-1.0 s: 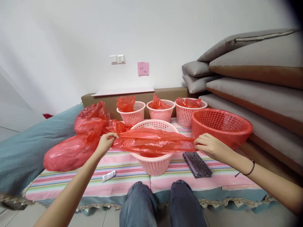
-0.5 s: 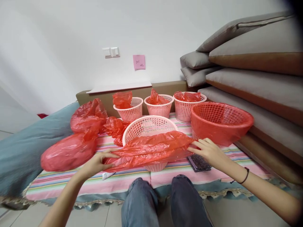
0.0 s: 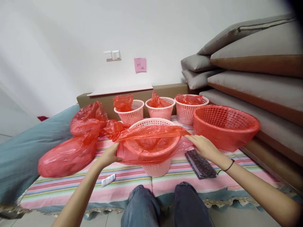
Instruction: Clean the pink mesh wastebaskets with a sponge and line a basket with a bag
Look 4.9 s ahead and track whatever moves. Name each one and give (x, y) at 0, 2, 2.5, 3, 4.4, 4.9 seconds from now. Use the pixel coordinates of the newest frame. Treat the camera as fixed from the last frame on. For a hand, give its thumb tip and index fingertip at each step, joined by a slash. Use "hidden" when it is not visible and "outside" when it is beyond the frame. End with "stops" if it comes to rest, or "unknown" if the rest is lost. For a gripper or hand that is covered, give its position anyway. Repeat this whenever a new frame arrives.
pink mesh wastebasket: (154, 149) (164, 165) (163, 174) (161, 181) (160, 183) (152, 183)
red plastic bag: (152, 143) (162, 164) (161, 171) (159, 177) (159, 179) (153, 180)
right hand: (196, 145)/(183, 137) (183, 133)/(182, 128) (189, 144)/(182, 132) (191, 151)/(183, 136) (193, 161)/(192, 147) (186, 169)/(179, 163)

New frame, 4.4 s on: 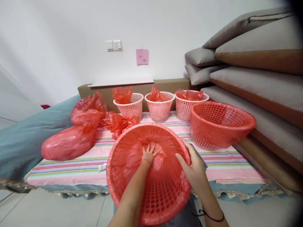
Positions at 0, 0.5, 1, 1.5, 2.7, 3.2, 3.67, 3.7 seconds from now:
pink mesh wastebasket: (150, 172) (144, 172) (146, 173) (144, 167) (144, 161) (142, 166) stops
red plastic bag: (150, 168) (145, 169) (146, 169) (145, 164) (144, 158) (143, 163) stops
right hand: (181, 153)/(182, 140) (175, 160)/(169, 155) (176, 159)/(176, 158) (174, 157)/(170, 141) (174, 153)/(172, 139) stops

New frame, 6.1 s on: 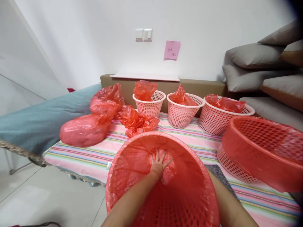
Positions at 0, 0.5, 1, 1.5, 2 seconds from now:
pink mesh wastebasket: (161, 184) (164, 185) (164, 184) (158, 180) (169, 170)
red plastic bag: (162, 179) (164, 179) (164, 179) (160, 176) (170, 170)
left hand: (162, 185)/(171, 159) (163, 183)/(172, 160) (162, 184)/(173, 160) (169, 184)/(175, 156) unknown

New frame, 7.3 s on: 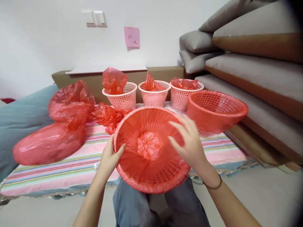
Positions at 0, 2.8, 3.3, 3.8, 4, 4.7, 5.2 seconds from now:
pink mesh wastebasket: (152, 149) (144, 145) (144, 145) (151, 127) (155, 132) (148, 138) (141, 142)
red plastic bag: (151, 148) (145, 144) (144, 143) (151, 123) (155, 129) (148, 135) (140, 139)
right hand: (166, 137)/(167, 125) (181, 141)/(174, 134) (177, 135)/(169, 134) (204, 154)/(197, 149) (195, 156)/(187, 151) (167, 158)/(170, 157) (143, 154)/(141, 145)

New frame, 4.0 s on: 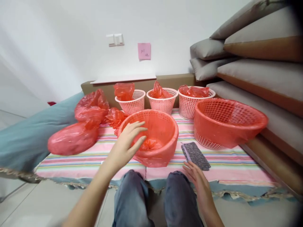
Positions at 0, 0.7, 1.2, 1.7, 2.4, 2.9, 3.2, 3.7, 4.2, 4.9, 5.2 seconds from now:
pink mesh wastebasket: (150, 137) (146, 142) (138, 145) (140, 144) (140, 148) (144, 148) (143, 151) (139, 164) (152, 168) (147, 157) (146, 155)
red plastic bag: (150, 135) (146, 140) (138, 142) (140, 140) (141, 144) (143, 144) (143, 150) (139, 162) (153, 164) (148, 151) (147, 149)
left hand: (144, 139)/(146, 134) (144, 163)/(142, 163) (145, 166)/(143, 167) (138, 162)/(137, 164) (148, 178)/(144, 177) (126, 158)/(129, 157) (131, 167)/(130, 165) (133, 183)/(133, 176) (134, 176)/(133, 170) (137, 165)/(138, 165) (131, 156)/(132, 155)
right hand: (194, 167)/(188, 162) (164, 165)/(168, 165) (138, 157)/(138, 148) (139, 156)/(142, 153) (140, 153)/(143, 151) (138, 157)/(141, 155) (164, 175)/(164, 167) (173, 175)/(174, 173) (153, 177)/(157, 178) (156, 173)/(159, 173) (164, 173)/(161, 173)

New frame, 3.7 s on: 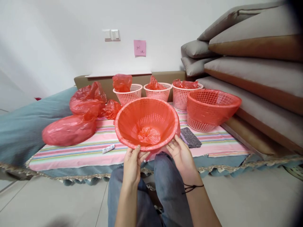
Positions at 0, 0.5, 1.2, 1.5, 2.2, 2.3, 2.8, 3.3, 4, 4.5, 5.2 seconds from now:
pink mesh wastebasket: (148, 126) (159, 126) (153, 124) (151, 124) stops
red plastic bag: (148, 125) (159, 123) (153, 120) stops
left hand: (142, 146)/(140, 144) (143, 138)/(140, 138) (144, 132)/(144, 135) (137, 127)/(138, 129) (137, 126)/(137, 128) (137, 127)/(138, 128) (141, 134)/(142, 128) (141, 135)/(144, 128) (148, 132)/(148, 135) (143, 132)/(140, 136) (144, 133)/(146, 137)
right hand: (174, 136)/(174, 138) (159, 138)/(161, 141) (159, 142)/(160, 145) (165, 142)/(162, 145) (158, 136)/(156, 137) (156, 130)/(156, 131) (157, 131)/(154, 130) (166, 132)/(166, 134) (166, 140)/(166, 140) (168, 135)/(168, 135) (160, 133)/(159, 136)

